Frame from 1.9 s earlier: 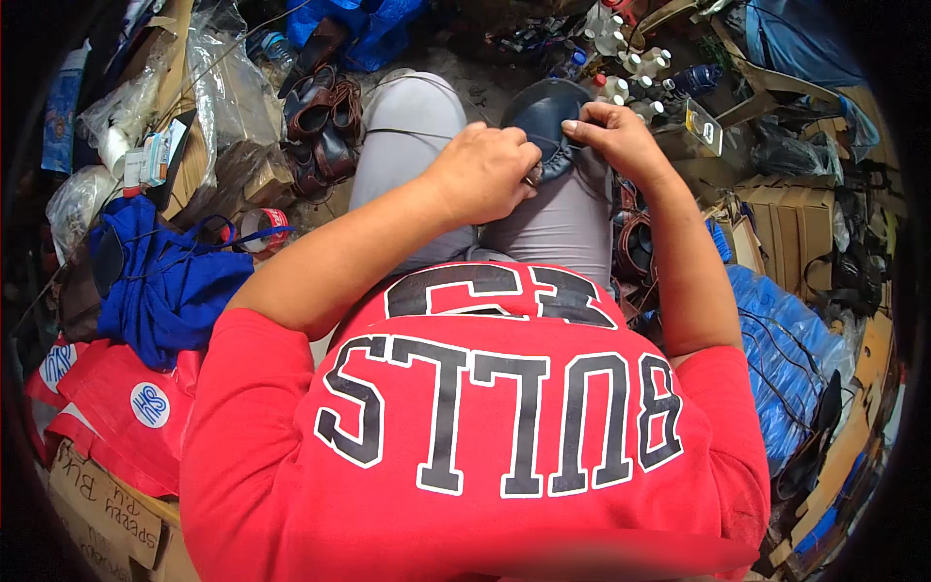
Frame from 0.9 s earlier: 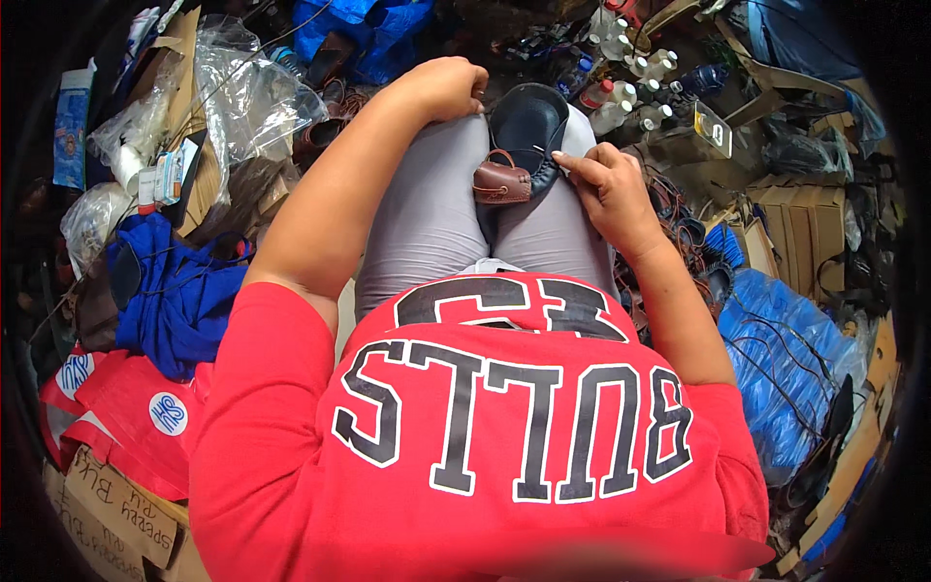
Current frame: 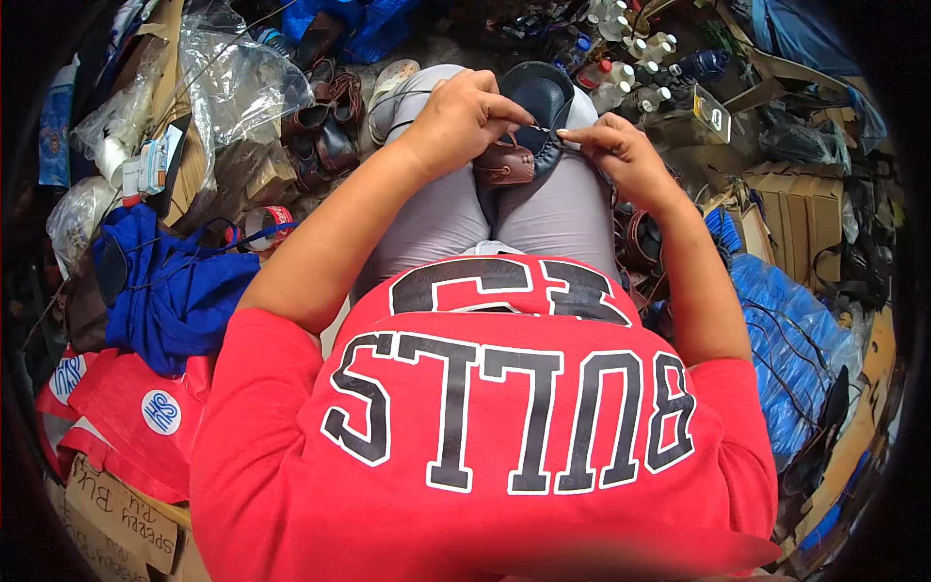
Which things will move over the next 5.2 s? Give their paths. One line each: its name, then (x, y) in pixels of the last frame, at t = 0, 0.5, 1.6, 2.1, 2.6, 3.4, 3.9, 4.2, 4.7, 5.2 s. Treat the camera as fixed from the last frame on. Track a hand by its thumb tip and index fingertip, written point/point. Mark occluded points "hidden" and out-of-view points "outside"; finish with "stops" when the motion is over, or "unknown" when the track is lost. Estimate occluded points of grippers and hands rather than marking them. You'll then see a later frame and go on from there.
black stitching thread: (396, 99) (398, 99) (413, 116) (485, 82) (584, 130) (455, 110) (450, 109) (457, 105) (579, 140) (444, 112)
left hand: (509, 126)/(525, 119) (507, 126)/(524, 121) (530, 134)/(524, 124) (503, 128)/(503, 124) (523, 127)/(529, 122) (387, 84)/(385, 86) (331, 104)/(336, 85) (55, 143)/(49, 146) (481, 136)/(491, 117) (267, 107)/(262, 124)
right hand: (592, 156)/(564, 135) (601, 150)/(563, 132) (564, 140)/(557, 123) (578, 134)/(581, 134) (620, 107)/(620, 104) (667, 116)/(661, 115) (657, 168)/(648, 154) (832, 266)/(834, 256) (599, 171)/(604, 160) (705, 174)/(700, 181)

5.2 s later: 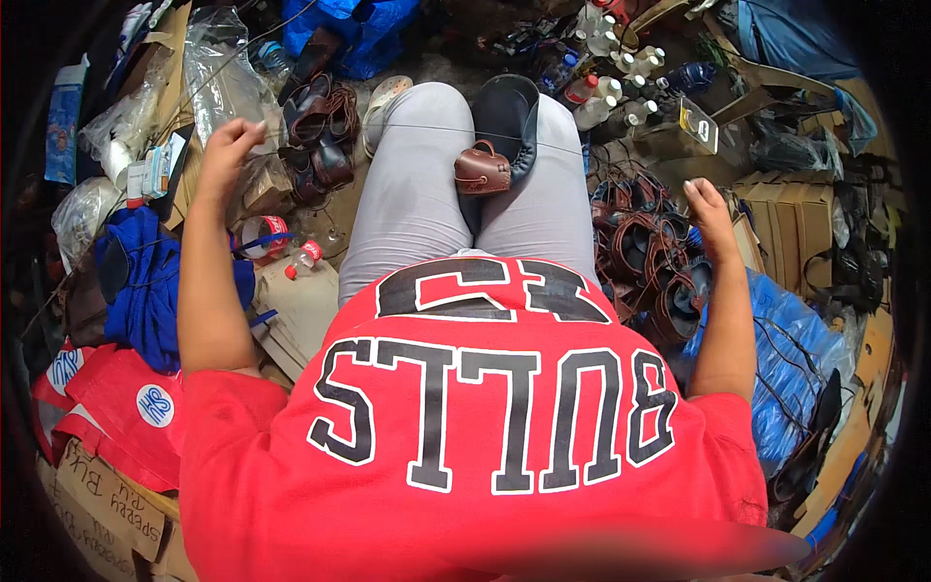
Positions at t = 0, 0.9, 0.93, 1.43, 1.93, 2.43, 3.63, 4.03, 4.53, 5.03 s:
navy and brown leather shoe upper: (502, 135) (504, 148) (504, 148) (503, 150) (506, 147) (498, 141) (509, 140) (516, 143) (526, 157) (511, 156)
black stitching thread: (429, 128) (442, 146) (442, 146) (435, 148) (445, 145) (448, 153) (406, 122) (412, 114) (422, 117) (557, 173)
metal sewing needle: hidden (540, 141) (539, 141) (534, 147) hidden hidden hidden hidden (553, 179) (545, 156)
left hand: (265, 121)/(260, 137) (525, 145)/(522, 126) (525, 145)/(523, 128) (513, 150)/(530, 141) (508, 135)/(524, 121) (438, 165)/(440, 147) (494, 195)/(493, 163) (497, 191)/(498, 162) (547, 150)/(547, 118) (533, 140)/(543, 115)
right hand: (687, 183)/(683, 191) (551, 147)/(543, 139) (550, 149)/(543, 140) (555, 160)/(541, 149) (549, 148)/(546, 148) (546, 154)/(553, 152) (530, 129)/(532, 89) (535, 139)/(558, 122) (559, 189)/(571, 192) (579, 173)/(564, 158)

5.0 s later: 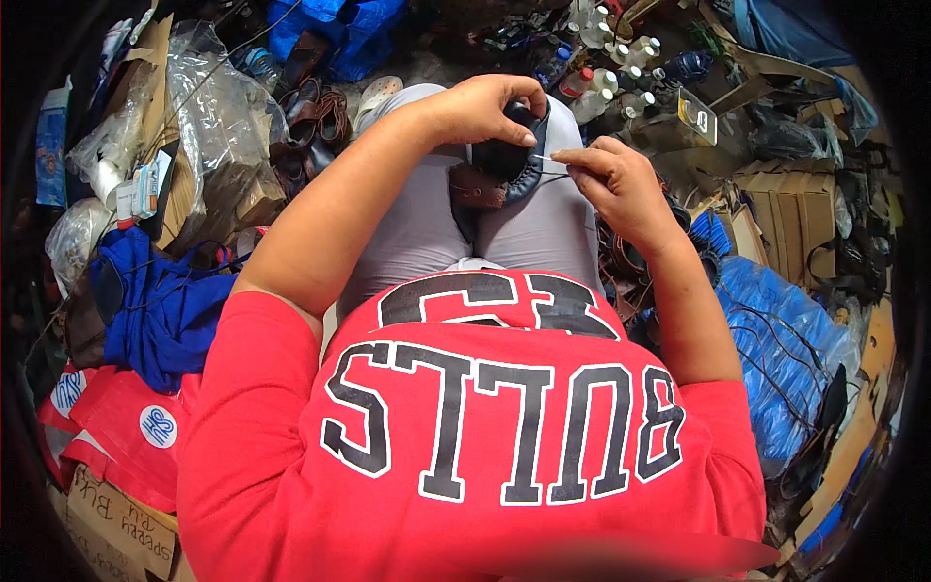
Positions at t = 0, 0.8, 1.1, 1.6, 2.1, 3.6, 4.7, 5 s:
black stitching thread: (556, 175) (562, 173) (561, 174) (562, 183) (363, 142) (376, 124) (553, 165) (402, 111)
metal sewing needle: (543, 157) (547, 156) (538, 155) (520, 153) (484, 146) (517, 154) hidden hidden
left hand: (529, 140)/(539, 113) (521, 153)/(544, 134) (516, 149)/(541, 128) (496, 119)/(525, 98) (463, 145)/(469, 141) (494, 158)/(503, 151) (490, 148)/(485, 139) (497, 149)/(498, 145)
right hand: (578, 174)/(562, 158) (566, 168)/(548, 154) (566, 166)/(549, 154) (553, 169)/(546, 155) (548, 187)/(532, 158) (569, 168)/(542, 153) (552, 152)/(558, 150) (564, 169)/(570, 164)

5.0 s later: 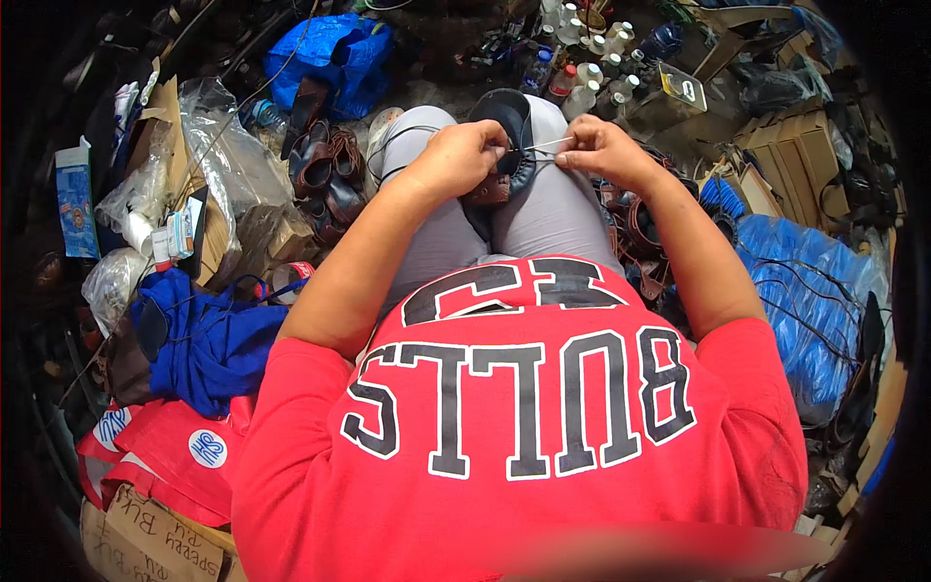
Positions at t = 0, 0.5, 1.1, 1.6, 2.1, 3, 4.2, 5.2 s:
navy and brown leather shoe upper: (506, 147) (507, 143) (496, 149) (496, 149) (496, 149) (501, 157) (498, 157) (488, 141)
black stitching thread: (407, 134) (551, 159) (433, 146) (420, 141) (550, 164) (559, 155) hidden (414, 116)
left hand: (498, 153)/(499, 149) (496, 153)/(497, 150) (364, 123)/(365, 127) (150, 184)/(147, 173) (449, 173)/(458, 144) (508, 142)/(503, 117) (504, 154)/(517, 139) (350, 95)/(350, 135)
right hand: (562, 158)/(567, 154) (571, 125)/(571, 116) (623, 73)/(613, 79) (746, 159)/(741, 145) (580, 163)/(570, 131) (561, 135)/(555, 128) (543, 148)/(534, 147) (617, 97)/(625, 132)

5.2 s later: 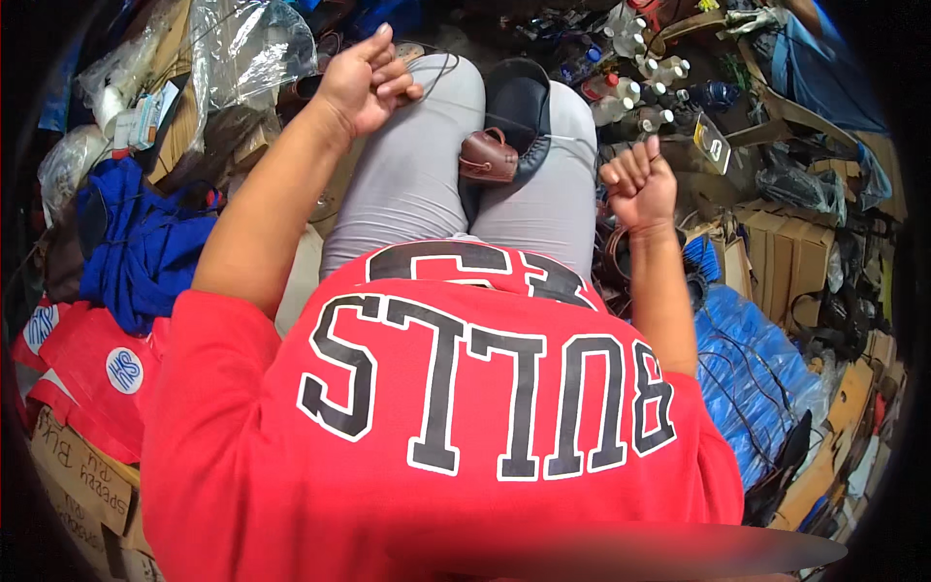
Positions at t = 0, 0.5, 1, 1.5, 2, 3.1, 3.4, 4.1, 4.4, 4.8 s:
navy and brown leather shoe upper: (511, 125) (521, 133) (530, 140) (536, 146) (520, 141) (459, 112) (459, 112) (474, 116) (489, 113) (486, 102)
black stitching thread: (444, 70) (574, 148) (409, 127) (425, 92) (553, 170) (396, 87) (377, 68) (546, 138) (378, 104) (535, 130)
left hand: (385, 22)/(367, 65) (485, 169)/(485, 134) (503, 191)/(518, 169) (526, 161)/(528, 153) (472, 140)/(473, 127) (348, 51)/(341, 89) (322, 47)/(328, 79) (472, 102)/(479, 65) (483, 171)/(481, 131) (477, 143)/(478, 118)
right hand: (656, 136)/(649, 172) (607, 138)/(613, 90) (552, 133)/(575, 126) (561, 182)/(570, 193) (568, 181)/(579, 173) (597, 93)/(599, 130) (583, 68)/(577, 93) (591, 133)/(578, 111) (513, 100)/(529, 72) (528, 94)/(535, 84)

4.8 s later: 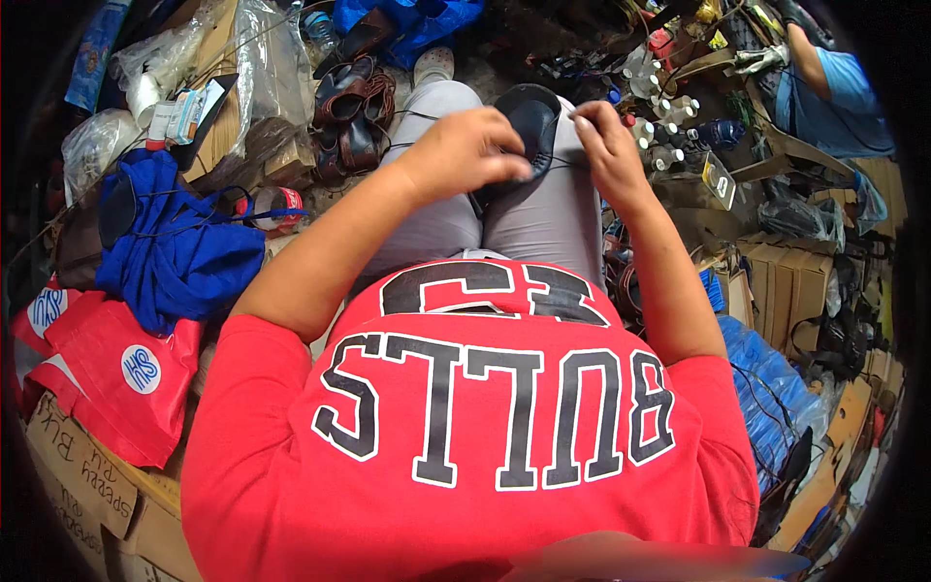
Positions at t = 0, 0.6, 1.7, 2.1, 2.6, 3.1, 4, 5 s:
navy and brown leather shoe upper: (528, 134) (516, 150) (516, 144) stops
black stitching thread: (567, 163) (566, 165) (565, 177) (390, 132) (399, 117) (402, 112) (409, 118) (561, 160)
left hand: (517, 172)/(518, 148) (538, 137)/(549, 124) (495, 124)/(517, 106) (486, 157)/(492, 153) (496, 149)/(510, 135) (499, 151)/(513, 141) (521, 155)/(514, 143) (505, 143)/(509, 138)
right hand: (564, 129)/(569, 120) (578, 158)/(571, 150) (562, 169)/(552, 151) (549, 184)/(537, 155) (572, 163)/(548, 145) (580, 155)/(549, 145) (541, 151)/(540, 142) (595, 119)/(597, 111)

